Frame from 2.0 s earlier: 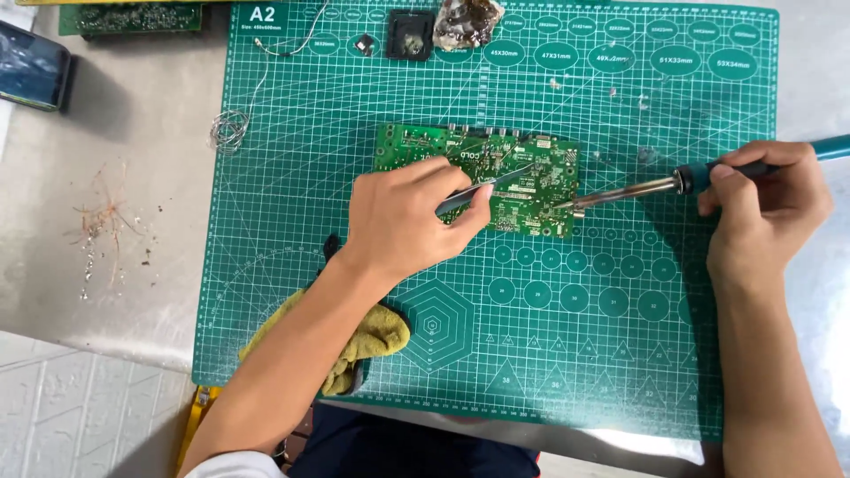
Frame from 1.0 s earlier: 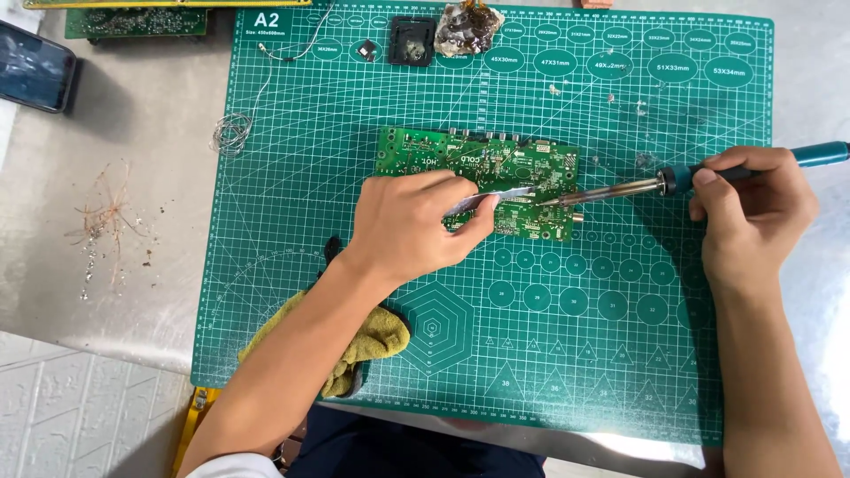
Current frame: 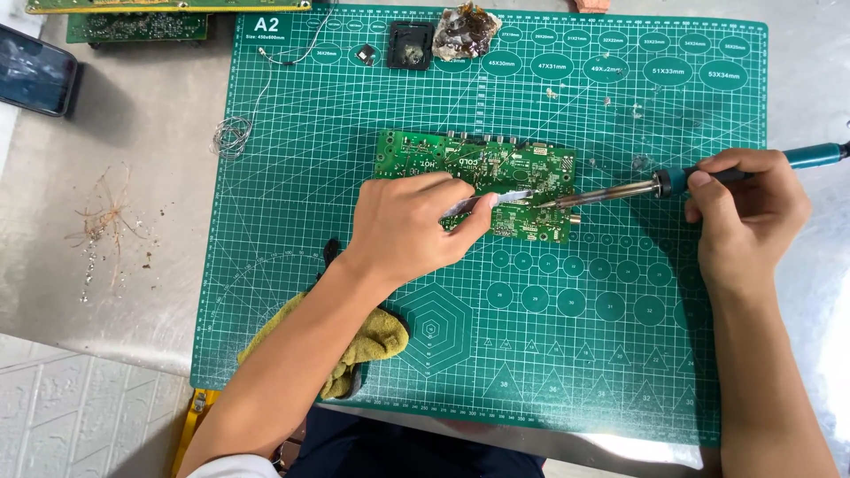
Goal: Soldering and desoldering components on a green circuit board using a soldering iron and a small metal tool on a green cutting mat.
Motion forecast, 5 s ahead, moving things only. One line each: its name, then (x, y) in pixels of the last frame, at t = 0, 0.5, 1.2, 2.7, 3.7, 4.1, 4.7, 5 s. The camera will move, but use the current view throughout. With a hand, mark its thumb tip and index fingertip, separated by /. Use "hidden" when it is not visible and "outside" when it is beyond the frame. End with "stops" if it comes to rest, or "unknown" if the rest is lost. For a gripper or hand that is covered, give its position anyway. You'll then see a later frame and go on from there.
teal soldering iron: (673, 182) (674, 182) (673, 183) (674, 183) (670, 177) (674, 169) (835, 169) outside
left hand: (495, 196)/(458, 223) (496, 198)/(457, 222) (495, 199)/(458, 223) (498, 198)/(464, 218) (490, 190)/(456, 221) (487, 188)/(464, 214) (475, 200)/(465, 213) (476, 199)/(466, 211)
right hand: (700, 171)/(708, 172) (699, 171)/(708, 171) (701, 173)/(711, 173) (701, 173)/(711, 176) (694, 190)/(705, 164) (680, 176)/(716, 140) (823, 142)/(830, 115) outside

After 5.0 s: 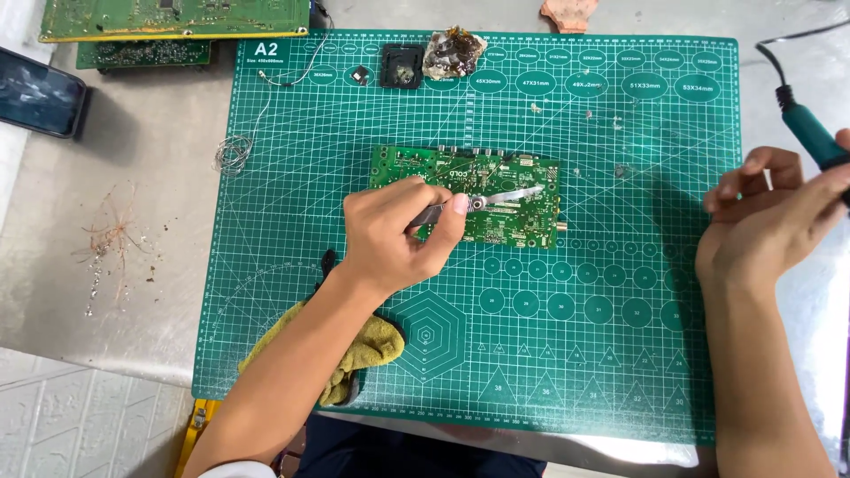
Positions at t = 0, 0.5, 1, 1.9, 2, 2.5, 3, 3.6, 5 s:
teal soldering iron: (826, 149) hidden hidden (804, 202) (777, 204) (678, 180) (679, 179) (688, 185) (682, 180)
right hand: (848, 170)/(825, 142) outside outside (771, 165)/(768, 151) (759, 160)/(773, 143) (727, 167)/(739, 131) (724, 170)/(717, 145) (737, 169)/(758, 131) (708, 167)/(697, 168)

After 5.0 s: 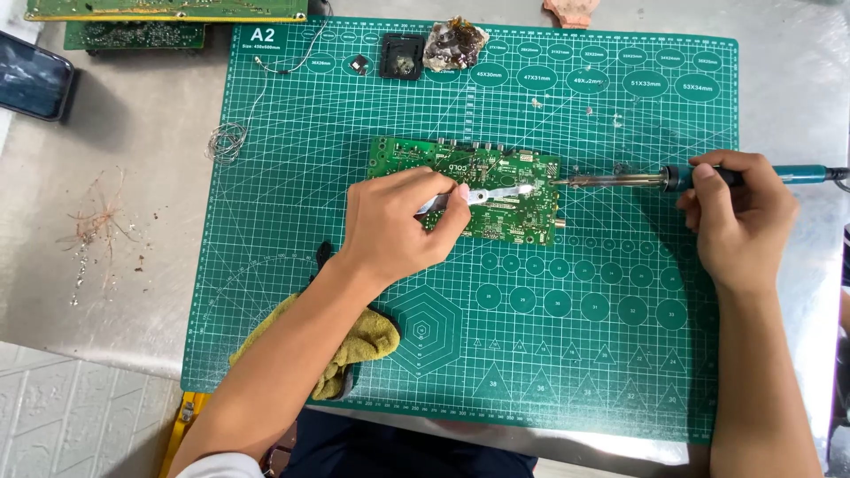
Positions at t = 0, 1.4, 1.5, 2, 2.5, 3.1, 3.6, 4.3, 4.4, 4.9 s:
teal soldering iron: (681, 178) (645, 193) (647, 192) (646, 192) (650, 192) (691, 173) (697, 175) stops
small metal folding knife: (477, 197) (468, 193) (468, 192) (468, 191) (470, 183) (481, 144) (414, 208) (454, 160) (466, 155) (441, 104)
left hand: (464, 190)/(460, 202) (456, 183)/(445, 210) (455, 182)/(445, 208) (456, 184)/(445, 210) (442, 185)/(454, 194) (431, 163)/(456, 142) (442, 177)/(451, 165) (442, 179)/(438, 156) (433, 170)/(437, 148) (405, 139)/(407, 95)
right hand: (708, 166)/(697, 167) (669, 190)/(671, 190) (670, 189)/(672, 189) (667, 190)/(671, 190) (673, 188)/(674, 188) (720, 169)/(718, 173) (724, 167)/(720, 170) stops

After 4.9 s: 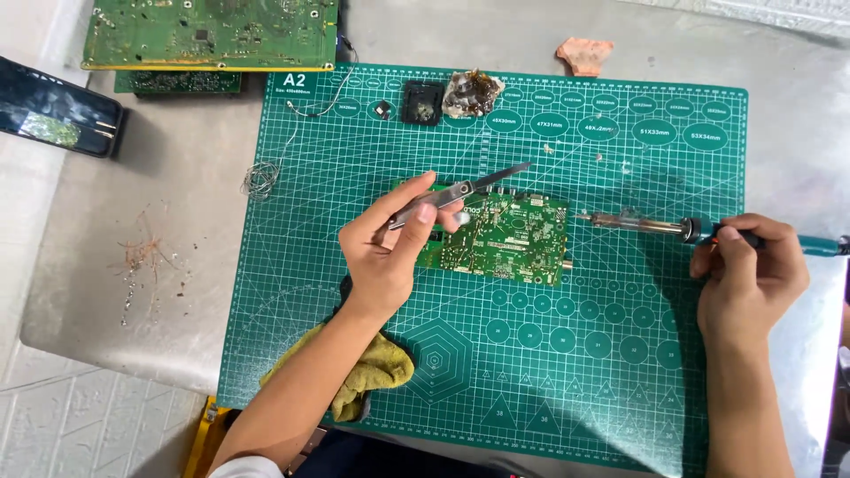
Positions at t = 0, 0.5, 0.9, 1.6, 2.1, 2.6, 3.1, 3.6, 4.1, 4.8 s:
teal soldering iron: (704, 231) (718, 227) (704, 230) (700, 217) (669, 69) (647, 69) (645, 77) stops
small metal folding knife: (461, 190) (456, 181) (461, 181) (460, 198) (432, 229) (414, 204) (437, 193) (450, 262) (491, 298) (498, 271)
left hand: (429, 219)/(431, 181) (424, 209)/(430, 178) (435, 225)/(451, 188) (419, 240)/(416, 203) (395, 226)/(412, 223) (350, 201)/(378, 210) (383, 197)/(391, 184) (420, 218)/(447, 198) (469, 201)/(462, 236) (484, 260)/(489, 207)
right hand: (729, 230)/(727, 231) (743, 226)/(744, 229) (726, 238)/(730, 230) (700, 230)/(727, 214) (667, 91)/(684, 71) (671, 90)/(662, 66) (583, 177)/(569, 150) (543, 295)/(543, 250) (508, 327)/(510, 319) (531, 310)/(531, 307)

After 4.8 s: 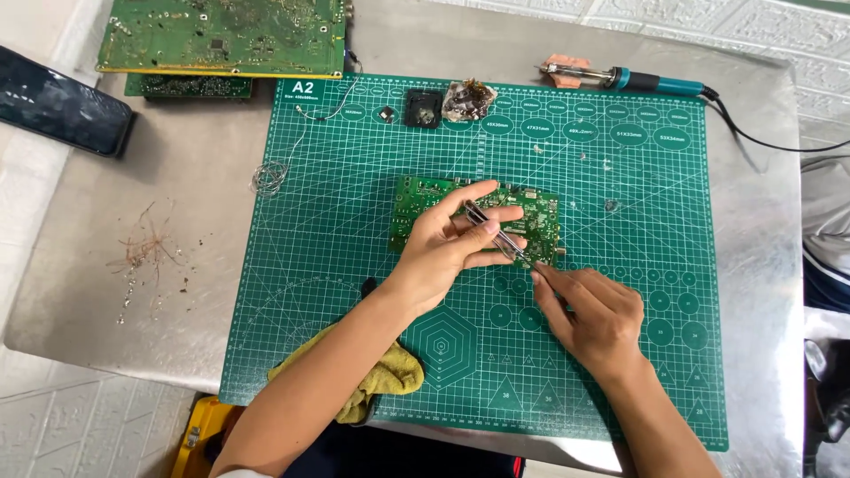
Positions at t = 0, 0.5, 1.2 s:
small metal folding knife: (507, 240) (511, 243) (520, 274)
left hand: (497, 226)/(496, 184) (510, 239)/(515, 193) (524, 283)/(556, 232)
right hand: (539, 276)/(538, 274) (547, 279)/(546, 282) (524, 307)/(532, 264)

